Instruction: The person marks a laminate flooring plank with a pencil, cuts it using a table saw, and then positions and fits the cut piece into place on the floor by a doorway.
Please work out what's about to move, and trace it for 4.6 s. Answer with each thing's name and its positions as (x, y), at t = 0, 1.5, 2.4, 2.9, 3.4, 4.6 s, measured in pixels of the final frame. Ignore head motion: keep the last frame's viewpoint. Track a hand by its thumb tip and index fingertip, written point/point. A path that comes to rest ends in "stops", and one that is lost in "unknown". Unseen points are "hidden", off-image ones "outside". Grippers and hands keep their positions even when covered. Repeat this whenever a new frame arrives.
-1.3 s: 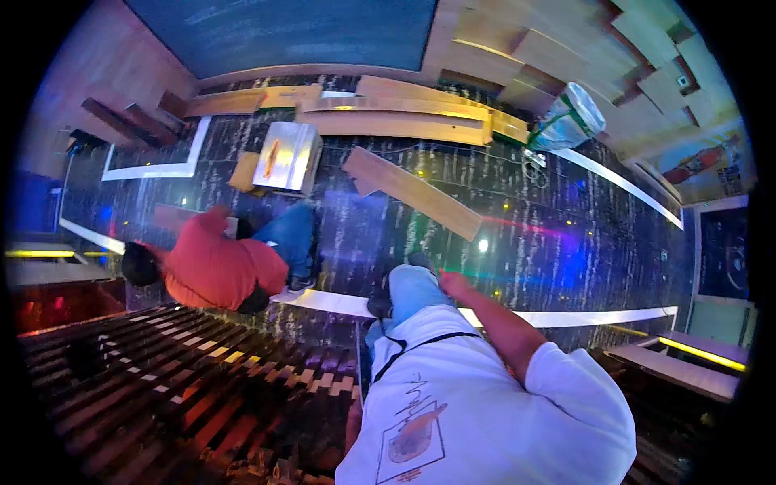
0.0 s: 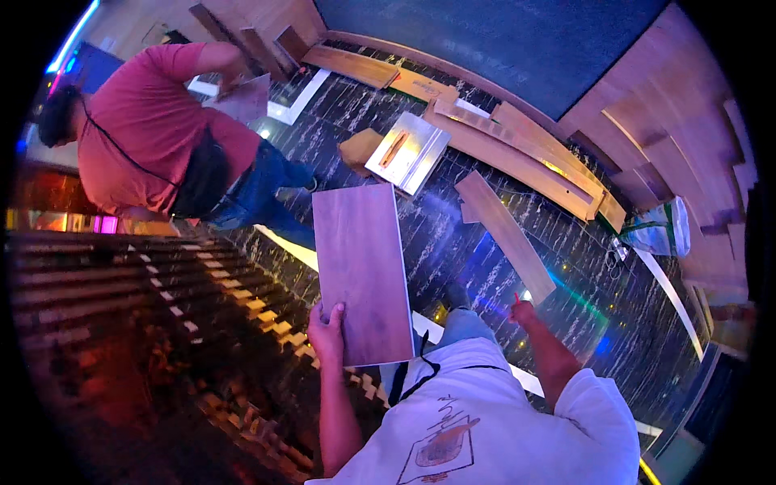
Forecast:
brown laminate flooring plank: (363, 273) (406, 120) (406, 106) (414, 110) stops
red pencil: (517, 299) (445, 182) (431, 154) (422, 139) stops
left hand: (337, 306)/(329, 307) (390, 124)/(387, 124) (399, 112)/(386, 107) (407, 116)/(396, 109) stops
right hand: (509, 305)/(508, 309) (444, 177)/(447, 180) (439, 127)/(441, 127) (418, 141)/(419, 135) (417, 142)/(418, 137) (415, 145)/(415, 140)

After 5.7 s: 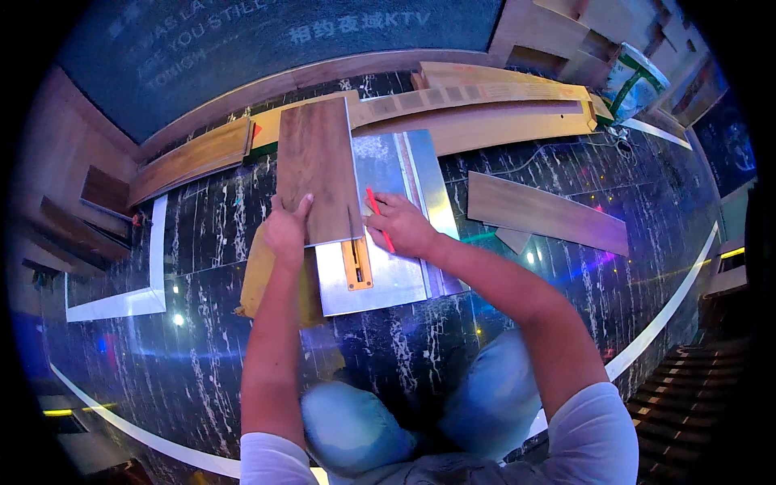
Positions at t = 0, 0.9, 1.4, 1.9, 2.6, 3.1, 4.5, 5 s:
brown laminate flooring plank: (319, 171) (319, 195) (321, 208) (321, 213) (324, 235) (324, 248) (328, 293) (319, 301)
red pencil: (380, 219) (381, 252) (385, 268) (385, 275) (389, 289) (397, 268) (394, 329) (402, 332)
left hand: (311, 199)/(279, 201) (311, 228)/(279, 227) (314, 243)/(279, 240) (314, 247)/(281, 245) (314, 276)/(283, 272) (317, 292)/(276, 285) (325, 350)/(284, 335) (320, 360)/(281, 341)
right hand: (373, 229)/(367, 220) (377, 267)/(371, 251) (381, 284)/(377, 268) (383, 289)/(376, 276) (391, 302)/(387, 293) (391, 285)/(388, 276) (367, 342)/(372, 344) (379, 351)/(385, 353)

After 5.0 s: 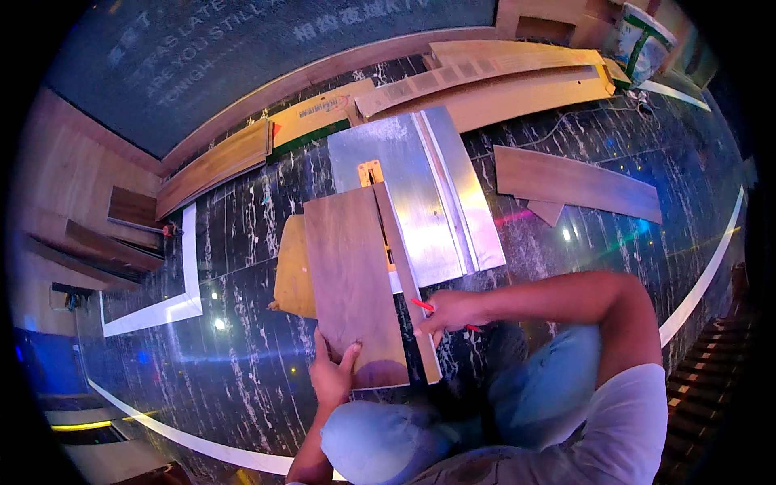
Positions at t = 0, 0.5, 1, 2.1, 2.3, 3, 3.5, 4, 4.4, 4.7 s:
brown laminate flooring plank: (353, 287) (315, 277) (272, 240) (309, 177) (301, 181) (299, 192) (302, 206) (302, 218) stops
red pencil: (439, 313) (499, 187) (325, 256) (332, 176) (328, 178) (327, 182) (329, 197) (330, 210) (328, 219) (328, 221)
narrow laminate strip: (406, 281) (479, 164) (497, 162) stops
left hand: (356, 347)/(316, 330) (285, 318)/(279, 321) (216, 279)/(207, 279) (294, 199)/(296, 191) (288, 203)/(289, 195) (292, 216)/(293, 209) (293, 230)/(294, 222) (295, 245)/(295, 236) (292, 252)/(292, 242) (290, 250)/(290, 240)
right hand: (416, 333)/(422, 336) (481, 204)/(491, 211) (294, 239)/(294, 244) (321, 197)/(327, 177) (321, 196)/(326, 174) (323, 205)/(328, 180) (323, 218)/(329, 194) (326, 233)/(331, 207) (323, 241)/(329, 215) (323, 243)/(328, 220)

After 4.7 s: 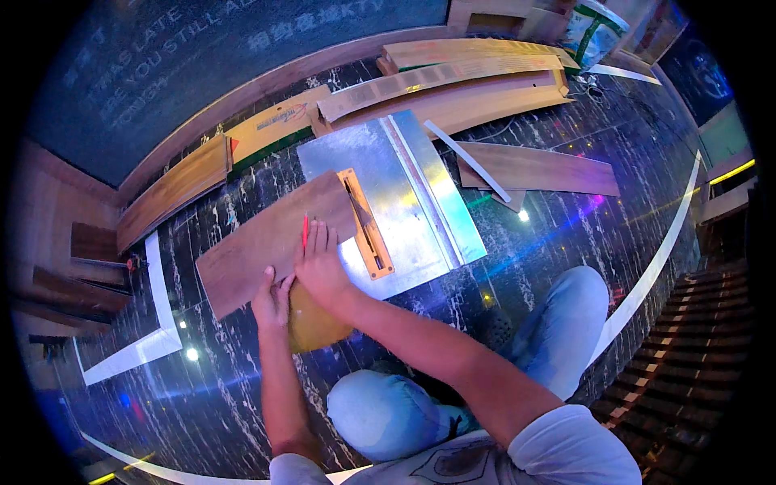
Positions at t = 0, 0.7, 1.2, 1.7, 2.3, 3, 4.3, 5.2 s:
brown laminate flooring plank: (274, 240) (276, 235) (272, 232) (277, 237) (277, 247) (277, 268) hidden hidden
red pencil: (306, 235) (308, 228) (305, 226) (310, 233) (311, 248) (316, 283) hidden hidden
left hand: (269, 269)/(266, 259) (269, 267)/(267, 256) (262, 261)/(261, 251) (264, 268)/(263, 258) (265, 277)/(264, 266) (266, 297)/(263, 286) unknown
right hand: (304, 258)/(305, 233) (306, 252)/(307, 225) (307, 251)/(306, 223) (310, 259)/(310, 233) (312, 272)/(311, 243) (321, 294)/(315, 266) (615, 393)/(616, 378) unknown

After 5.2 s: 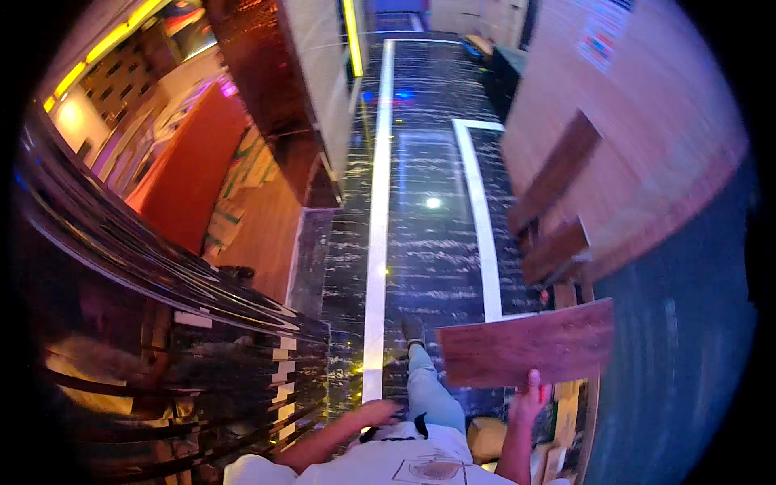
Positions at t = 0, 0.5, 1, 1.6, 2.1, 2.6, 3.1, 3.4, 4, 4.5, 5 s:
brown laminate flooring plank: (527, 347) (355, 196) (256, 173) (167, 207) (150, 229) (128, 238) (108, 269) (101, 280) (76, 265) (77, 253) (81, 257)
red pencil: hidden (392, 166) (270, 142) (203, 149) (163, 191) (144, 219) hidden hidden hidden hidden hidden
left hand: (396, 424)/(400, 410) (356, 235)/(359, 229) (263, 180)/(263, 180) (175, 199)/(173, 209) (155, 219)/(157, 229) (131, 229)/(131, 237) (109, 264)/(109, 270) (101, 277)/(103, 282) (76, 264)/(78, 267) (75, 253)/(77, 256) (78, 260)/(80, 262)
right hand: (537, 375)/(539, 363) (377, 183)/(385, 178) (264, 155)/(267, 152) (198, 156)/(201, 156) (162, 198)/(162, 197) (147, 224)/(143, 221) (142, 223)/(138, 222) (137, 228)/(134, 228) (117, 243)/(120, 243) (133, 234)/(136, 233) (113, 229)/(114, 229)

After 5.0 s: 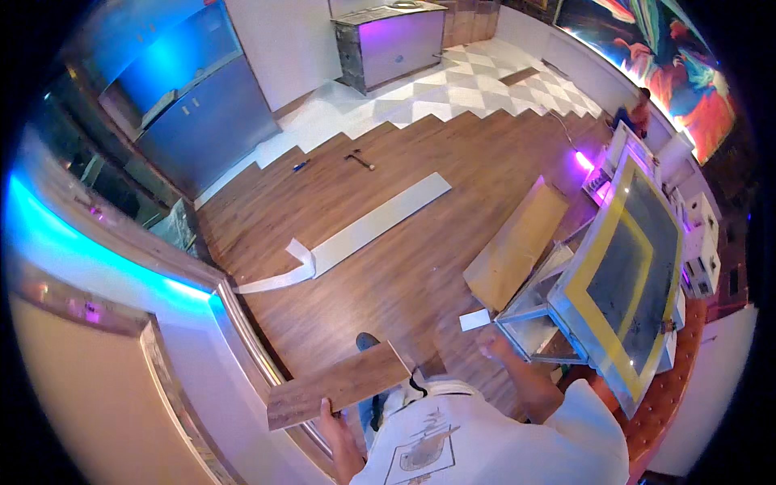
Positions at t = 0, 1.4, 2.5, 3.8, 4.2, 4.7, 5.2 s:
brown laminate flooring plank: (337, 384) (276, 180) (223, 159) (232, 186) (235, 190) (233, 189) (230, 185)
red pencil: hidden (309, 168) hidden (252, 168) (254, 173) (245, 176) (238, 184)
left hand: (323, 399)/(322, 394) (270, 177)/(277, 181) (216, 148)/(220, 151) (231, 194)/(233, 195) (222, 200)/(222, 202) (205, 250)/(203, 257) (201, 254)/(203, 258)
right hand: (483, 346)/(483, 345) (303, 173)/(311, 176) (261, 139)/(261, 143) (248, 171)/(250, 170) (250, 177)/(250, 173) (243, 181)/(241, 177) (233, 189)/(235, 189)

